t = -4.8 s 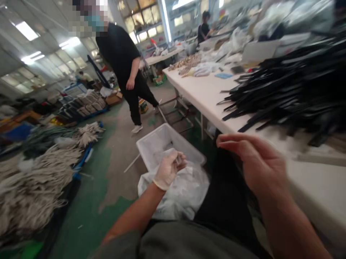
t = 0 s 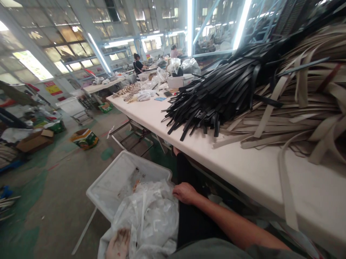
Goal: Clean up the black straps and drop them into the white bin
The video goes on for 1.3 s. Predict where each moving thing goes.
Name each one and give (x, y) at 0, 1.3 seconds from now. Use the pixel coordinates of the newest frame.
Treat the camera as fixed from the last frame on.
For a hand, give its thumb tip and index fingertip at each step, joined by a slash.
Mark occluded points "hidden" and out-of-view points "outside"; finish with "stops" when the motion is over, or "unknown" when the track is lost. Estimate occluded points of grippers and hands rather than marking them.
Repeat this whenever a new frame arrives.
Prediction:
white plastic bag: (147, 219) (133, 236)
right hand: (174, 195)/(175, 198) (145, 189)/(144, 196)

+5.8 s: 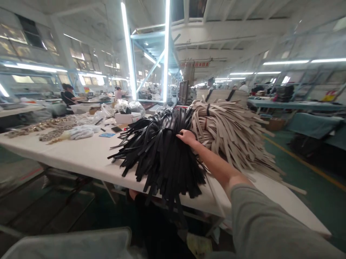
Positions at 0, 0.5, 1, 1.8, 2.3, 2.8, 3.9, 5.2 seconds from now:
black strap: hidden hidden (136, 167) outside outside outside outside outside
right hand: (178, 134)/(181, 133) (167, 141)/(166, 141) (146, 171)/(147, 167) outside outside outside outside outside

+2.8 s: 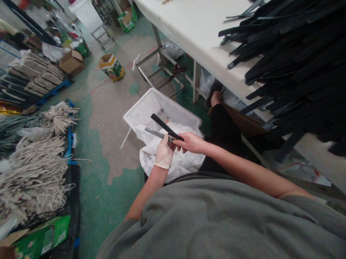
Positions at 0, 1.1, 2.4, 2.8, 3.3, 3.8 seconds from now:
black strap: (174, 135) (156, 146) (174, 156) (166, 151) (175, 156) (164, 152)
clear plastic sleeve: (154, 132) (111, 149) (153, 160) (149, 157) (157, 159) (149, 151)
left hand: (164, 133)/(167, 135) (122, 147)/(127, 145) (142, 158)/(147, 157) (159, 154)/(163, 154) (144, 156)/(146, 154) (160, 151)/(163, 154)
right hand: (175, 143)/(179, 147) (157, 153)/(162, 157) (167, 162)/(175, 163) (163, 157)/(172, 163) (175, 162)/(180, 164) (164, 157)/(167, 161)

